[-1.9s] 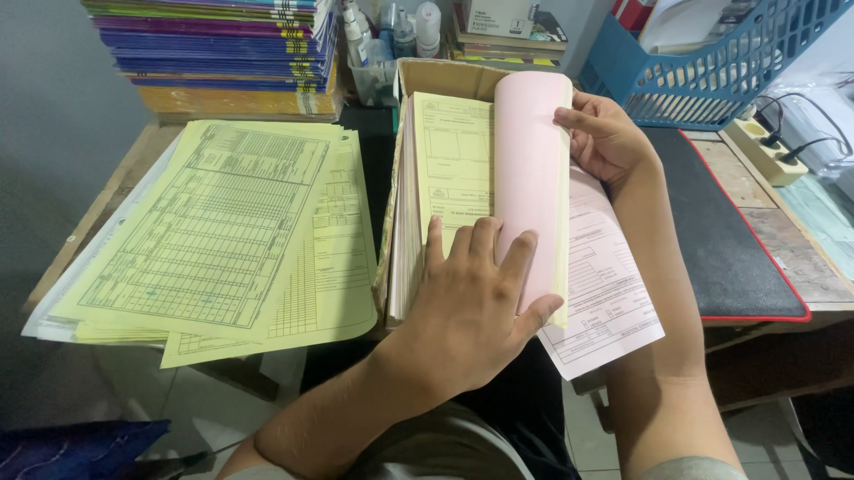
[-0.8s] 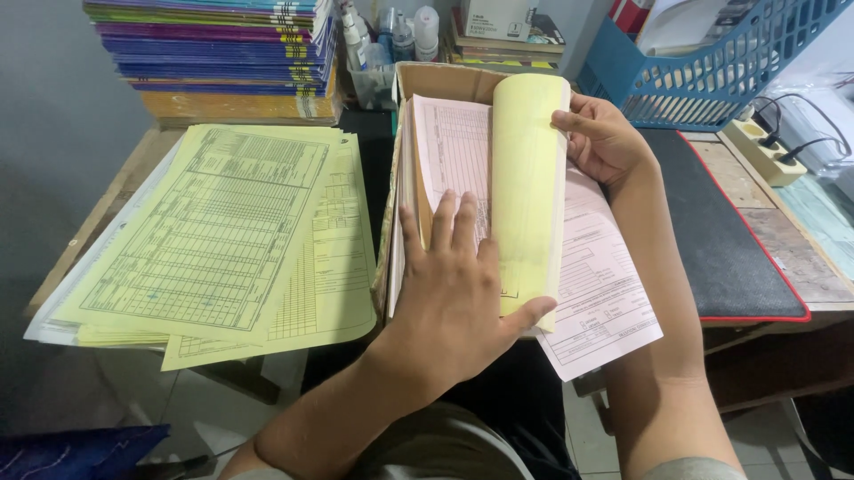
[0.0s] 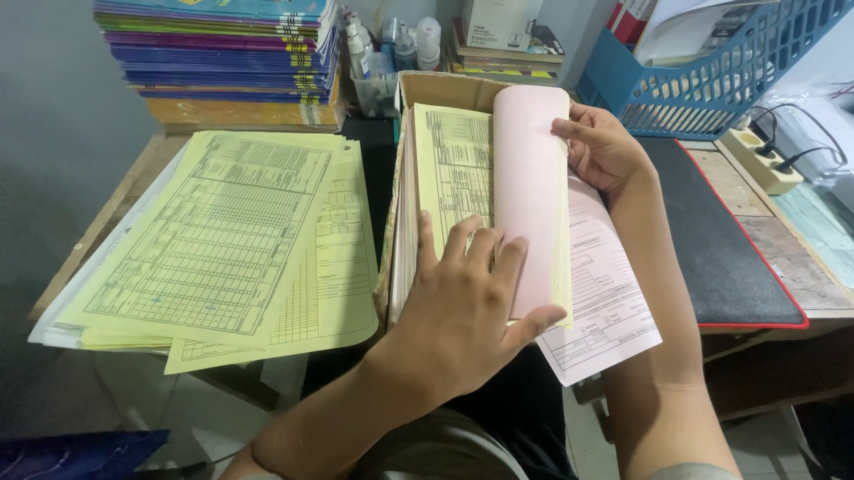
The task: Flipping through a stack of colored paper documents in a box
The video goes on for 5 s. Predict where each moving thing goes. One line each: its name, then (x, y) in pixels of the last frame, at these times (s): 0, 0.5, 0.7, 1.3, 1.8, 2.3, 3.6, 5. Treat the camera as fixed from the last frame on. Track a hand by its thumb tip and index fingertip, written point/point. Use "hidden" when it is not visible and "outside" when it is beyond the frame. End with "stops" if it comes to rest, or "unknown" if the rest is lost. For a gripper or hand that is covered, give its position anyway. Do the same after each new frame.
left hand: (562, 313)/(520, 242) (541, 298)/(512, 256) (513, 286)/(513, 243) (497, 275)/(495, 241) (553, 304)/(495, 256) (483, 267)/(461, 251) (513, 273)/(491, 211) (561, 314)/(498, 256)

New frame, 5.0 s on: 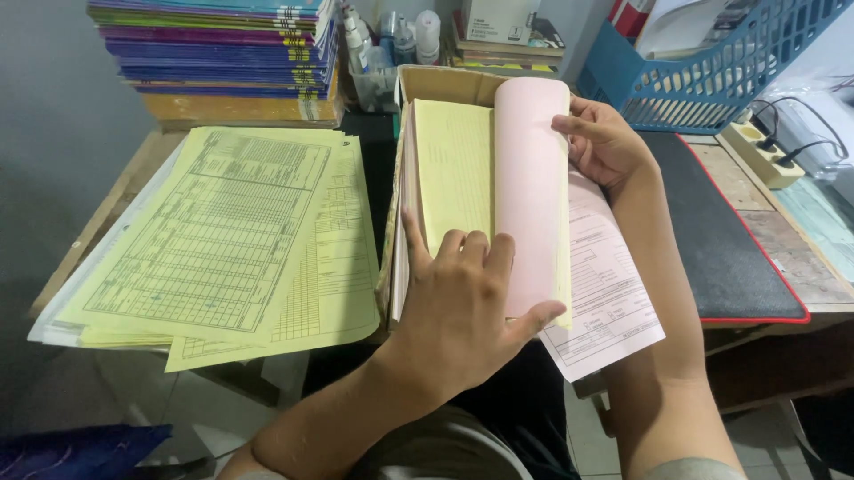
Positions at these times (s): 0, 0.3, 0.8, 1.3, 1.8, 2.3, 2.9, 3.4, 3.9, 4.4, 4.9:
left hand: (565, 309)/(501, 252) (536, 296)/(506, 267) (548, 306)/(505, 270) (482, 276)/(463, 201) (547, 299)/(495, 253) (475, 274)/(464, 221) (542, 301)/(533, 248) (461, 257)/(491, 202) (543, 306)/(507, 256) (461, 266)/(487, 196) (543, 308)/(528, 241)

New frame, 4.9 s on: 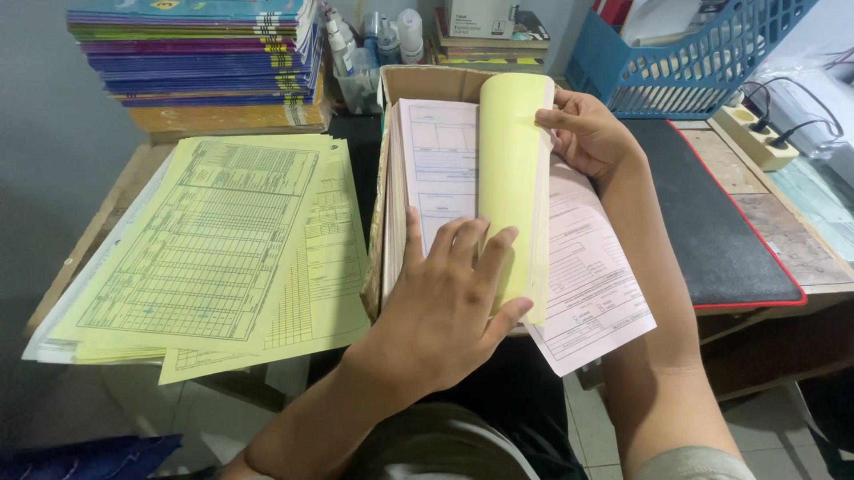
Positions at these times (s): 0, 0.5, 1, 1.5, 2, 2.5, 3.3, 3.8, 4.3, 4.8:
left hand: (529, 304)/(512, 237) (493, 289)/(501, 227) (527, 295)/(504, 234) (478, 279)/(492, 213) (548, 297)/(475, 247) (488, 272)/(466, 247) (533, 290)/(516, 231) (514, 297)/(519, 259) (440, 264)/(455, 241) (544, 316)/(498, 256)

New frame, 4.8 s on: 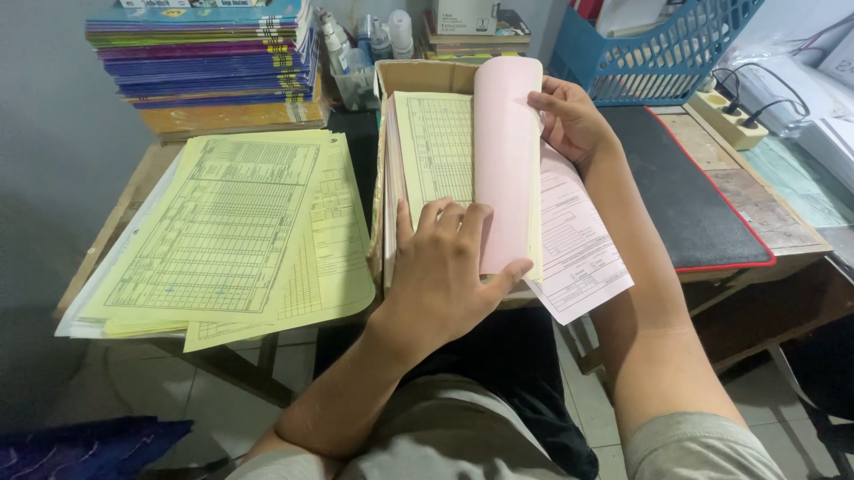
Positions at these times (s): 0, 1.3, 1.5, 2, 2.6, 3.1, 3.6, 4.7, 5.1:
left hand: (529, 265)/(487, 217) (535, 244)/(473, 185) (549, 257)/(514, 191) (512, 240)/(516, 185) (555, 258)/(514, 174) (530, 250)/(505, 190) (491, 243)/(488, 162) (488, 239)/(493, 178) (513, 218)/(450, 185)

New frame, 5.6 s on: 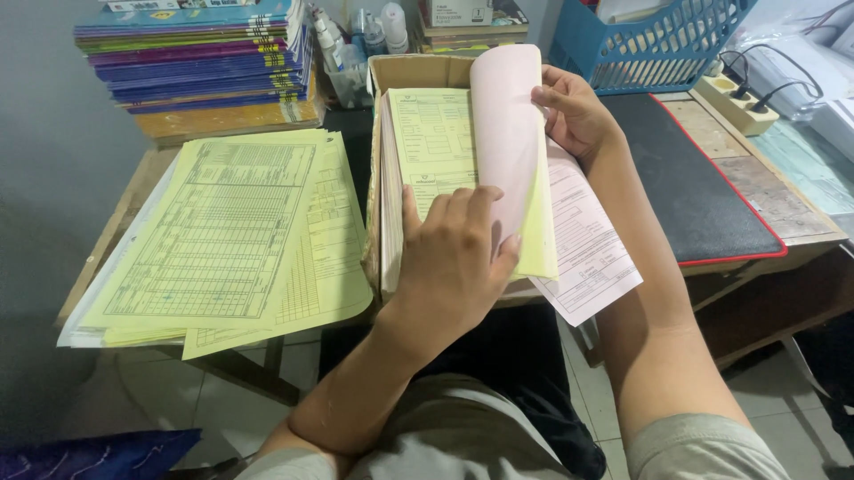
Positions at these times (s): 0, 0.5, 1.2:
left hand: (518, 243)/(496, 197) (495, 234)/(506, 197) (476, 221)/(437, 188)

